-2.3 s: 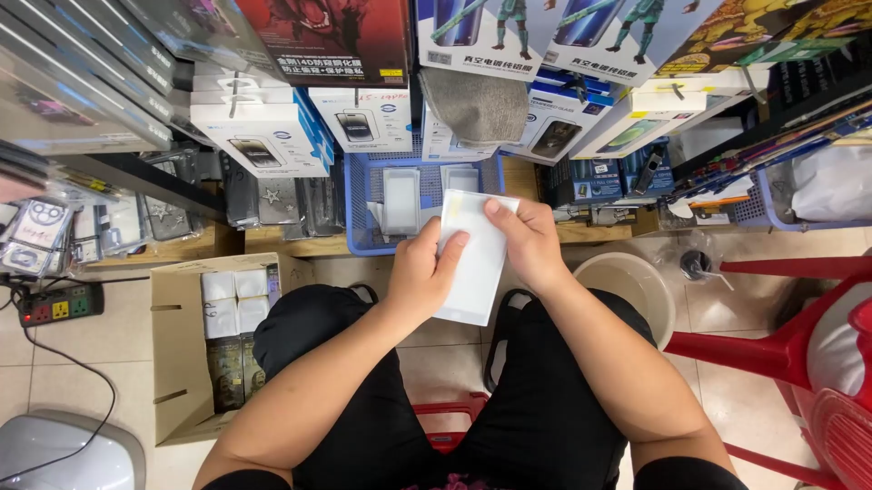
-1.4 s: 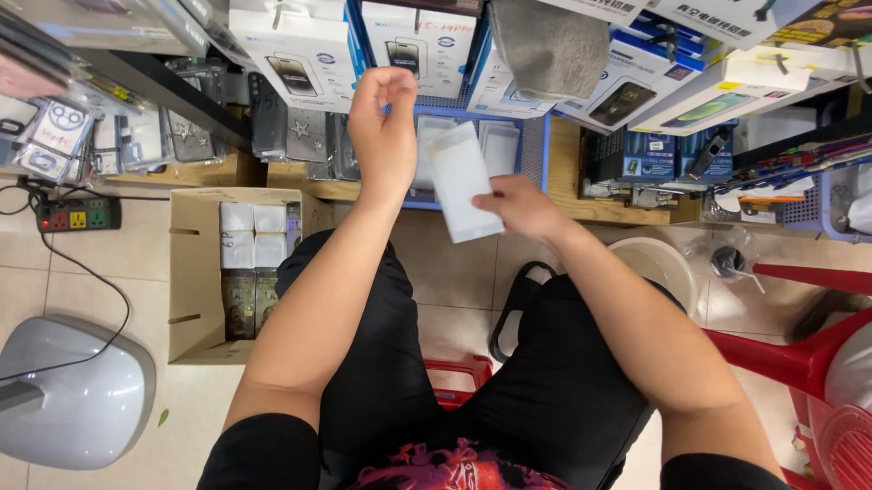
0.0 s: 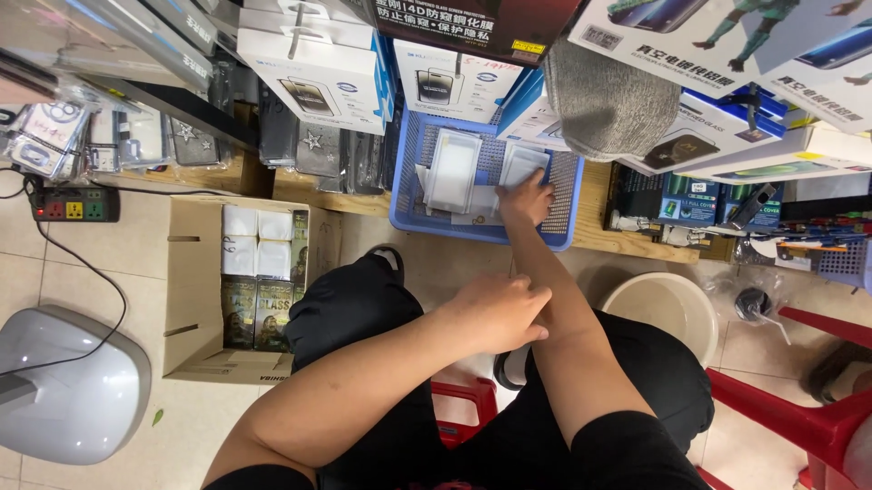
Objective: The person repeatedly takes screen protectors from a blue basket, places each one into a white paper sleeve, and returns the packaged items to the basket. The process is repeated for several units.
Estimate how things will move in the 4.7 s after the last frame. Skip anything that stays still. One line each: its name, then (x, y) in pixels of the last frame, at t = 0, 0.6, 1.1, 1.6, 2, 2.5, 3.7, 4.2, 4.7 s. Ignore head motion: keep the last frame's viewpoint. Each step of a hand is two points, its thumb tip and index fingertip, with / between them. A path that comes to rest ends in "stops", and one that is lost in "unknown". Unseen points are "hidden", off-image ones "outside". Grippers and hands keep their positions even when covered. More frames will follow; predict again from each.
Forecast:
white paper sleeve: (522, 169) (521, 188) (524, 248) (520, 289) (533, 309) (555, 387) (544, 381) (522, 347) (477, 284)
black-bordered glass screen protector: hidden hidden hidden hidden (532, 274) (559, 329) (546, 341) (526, 324) (479, 271)
left hand: (541, 334)/(534, 302) (526, 318)/(517, 284) (520, 218)/(479, 177) (490, 205)/(591, 220) (493, 243)/(593, 269) (568, 312)/(616, 318) (547, 265)/(606, 288) (522, 242)/(582, 257) (431, 183)/(532, 201)
right hand: (498, 188)/(539, 175) (542, 188)/(544, 188) (528, 241)/(525, 235) (484, 326)/(491, 351) (507, 341)/(493, 326) (661, 295)/(570, 213) (630, 253)/(563, 254) (588, 333)/(576, 236) (484, 416)/(452, 330)

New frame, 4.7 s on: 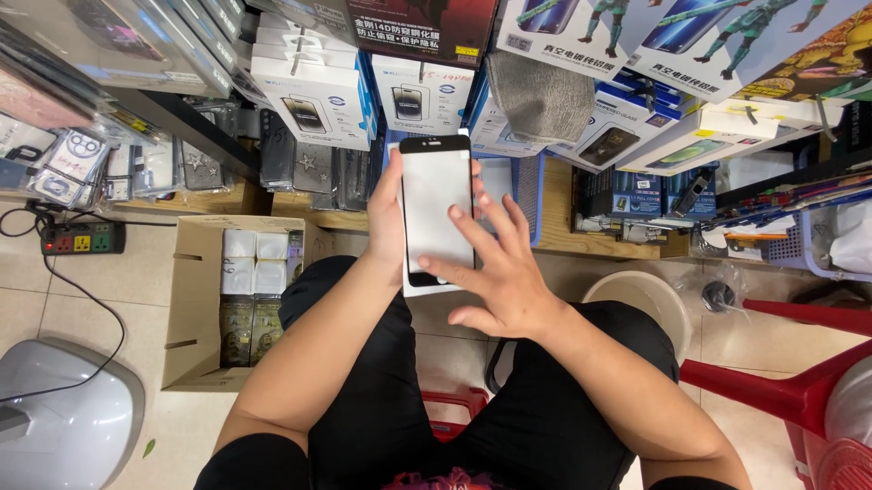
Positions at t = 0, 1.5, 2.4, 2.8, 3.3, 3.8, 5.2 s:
white paper sleeve: (437, 220) (444, 221) (473, 252) (474, 246) (468, 237) (426, 201) (426, 216)
black-bordered glass screen protector: (439, 211) (445, 211) (479, 255) (478, 243) (471, 234) (422, 182) (423, 181)
left hand: (397, 144)/(475, 155) (402, 152)/(465, 143) (472, 206)/(512, 211) (454, 179)/(505, 183) (462, 158)/(482, 183) (375, 143)/(434, 133) (359, 143)/(396, 117)
right hand: (450, 329)/(422, 266) (439, 347)/(405, 288) (508, 263)/(502, 180) (509, 245)/(518, 165) (513, 253)/(507, 170) (499, 300)/(464, 224) (488, 307)/(469, 234)

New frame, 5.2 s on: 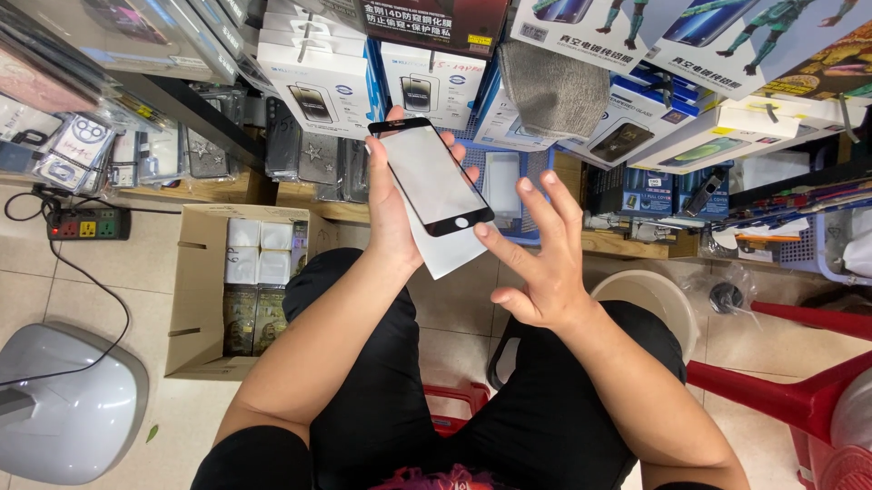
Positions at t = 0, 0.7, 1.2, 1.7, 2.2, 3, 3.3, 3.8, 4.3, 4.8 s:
white paper sleeve: (432, 211) (445, 217) (498, 221) (488, 206) (464, 221) (469, 227) (468, 225) (488, 226) (489, 238) (500, 215)
black-bordered glass screen protector: (431, 176) (460, 197) (509, 228) (525, 235) (567, 227) (573, 226) (573, 224) (585, 225) (588, 217) (629, 188)
left hand: (366, 135)/(404, 109) (446, 157)/(438, 117) (537, 261)/(524, 170) (525, 238)/(501, 152) (469, 184)/(479, 140) (466, 182)/(491, 152) (471, 187)/(480, 165) (497, 189)/(489, 203) (501, 200)/(488, 212) (500, 215)/(487, 221)
right hand: (494, 307)/(476, 231) (499, 318)/(466, 247) (552, 247)/(530, 179) (576, 202)/(537, 155) (647, 194)/(563, 163) (653, 182)/(575, 186) (646, 171)/(568, 172) (666, 185)/(585, 169) (666, 174)/(589, 147) (725, 170)/(680, 122)

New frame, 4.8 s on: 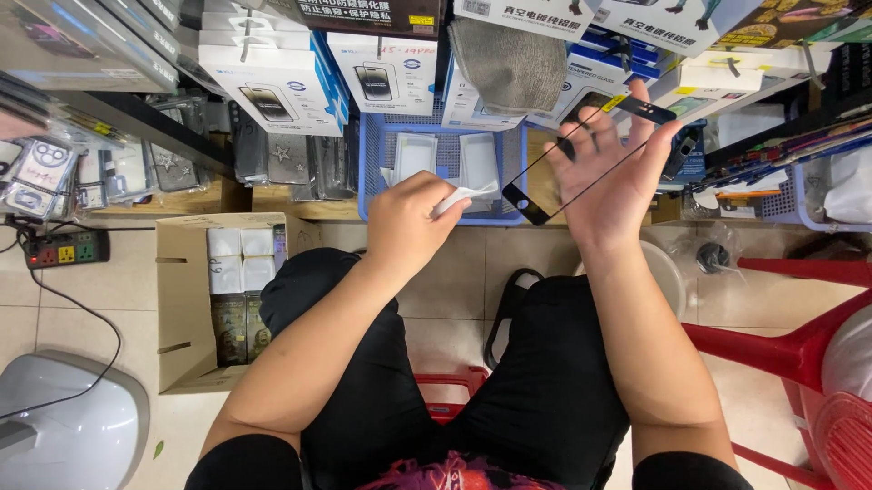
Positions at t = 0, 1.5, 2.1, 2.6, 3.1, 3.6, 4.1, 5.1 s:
white paper sleeve: (463, 197) (431, 206) (450, 199) (464, 227) (443, 184) (411, 164) stops
white paper sleeve: (478, 161) (478, 161) (478, 161) (478, 161) (478, 161) (478, 161) (469, 133) (444, 153)
left hand: (464, 198)/(451, 205) (426, 151)/(422, 169) (432, 163)/(424, 187) (464, 187)/(445, 212) (382, 151)/(370, 137) (404, 178)/(391, 170) (409, 182)/(398, 173) (416, 190)/(405, 177)
right hand: (679, 129)/(634, 83) (443, 245)/(441, 243) (428, 216)/(423, 232) (508, 162)/(492, 185) (450, 194)/(455, 190) (422, 184)/(431, 180) (461, 174)/(486, 162) (449, 161)/(465, 163)

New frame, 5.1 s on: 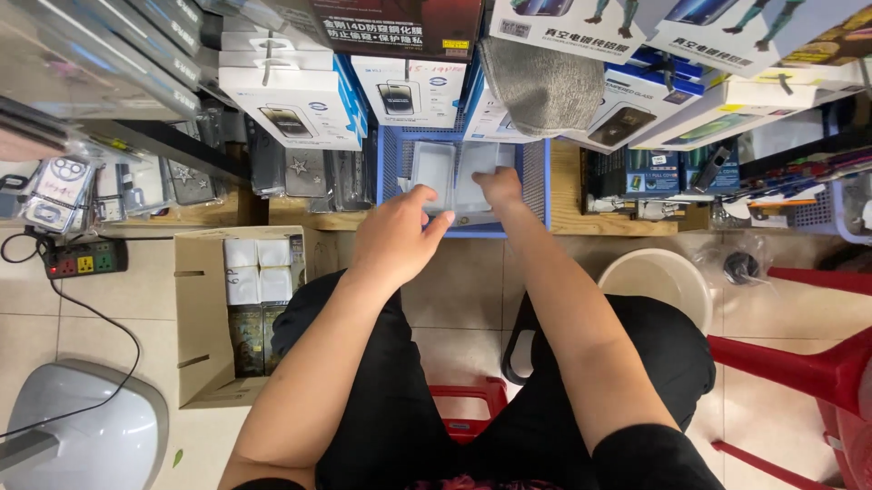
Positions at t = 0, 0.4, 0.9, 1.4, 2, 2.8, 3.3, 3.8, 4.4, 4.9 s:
white paper sleeve: (476, 177) (469, 482) outside hidden outside outside (574, 332) hidden hidden (501, 382)
black-bordered glass screen protector: hidden hidden hidden (469, 315) (532, 387) (539, 298) (501, 256) (475, 251) (441, 232) (485, 273)
left hand: (446, 216)/(433, 201) (458, 220)/(461, 199) (428, 278)/(529, 296) (414, 274)/(519, 284) (507, 330)/(577, 378) (512, 273)/(588, 311) (474, 181)/(542, 198) (444, 171)/(506, 179) (391, 170)/(462, 162) (455, 215)/(508, 220)
right hand: (471, 174)/(487, 174) (474, 282)/(465, 284) (471, 360)/(472, 367) (479, 347)/(471, 351) (600, 371)/(524, 292) (622, 212)/(552, 211) (579, 193)/(527, 144) (496, 301)/(463, 224) (463, 391)/(422, 333) (515, 298)/(480, 225)

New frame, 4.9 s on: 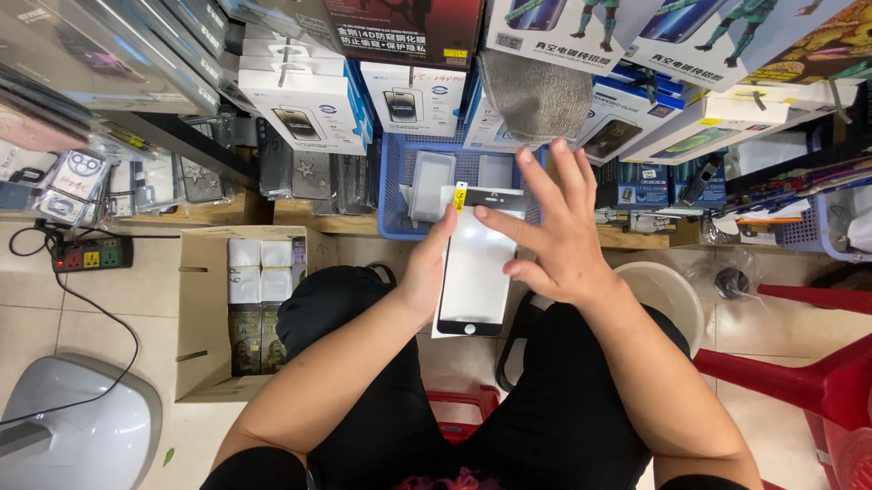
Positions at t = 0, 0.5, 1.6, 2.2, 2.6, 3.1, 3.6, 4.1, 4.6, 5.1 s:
white paper sleeve: (473, 265) (471, 255) (491, 283) (455, 239) (422, 215) (471, 252) (421, 210) (412, 205) (423, 219) (419, 217)
black-bordered glass screen protector: (478, 263) (473, 253) (497, 286) (464, 234) (424, 210) (483, 249) (423, 198) (418, 193) (423, 204) (413, 202)
left hand: (452, 209)/(502, 216) (456, 196)/(499, 204) (484, 230)/(527, 247) (426, 170)/(482, 175) (359, 156)/(441, 150) (458, 189)/(497, 196) (372, 154)/(424, 139) (349, 154)/(377, 116) (350, 164)/(383, 123) (343, 164)/(385, 122)
right hand: (505, 284)/(475, 216) (508, 280)/(490, 197) (516, 282)/(497, 198) (449, 322)/(427, 247) (470, 322)/(447, 250) (526, 263)/(513, 179) (504, 309)/(468, 229) (462, 351)/(433, 278) (478, 340)/(450, 270) (493, 327)/(475, 250)

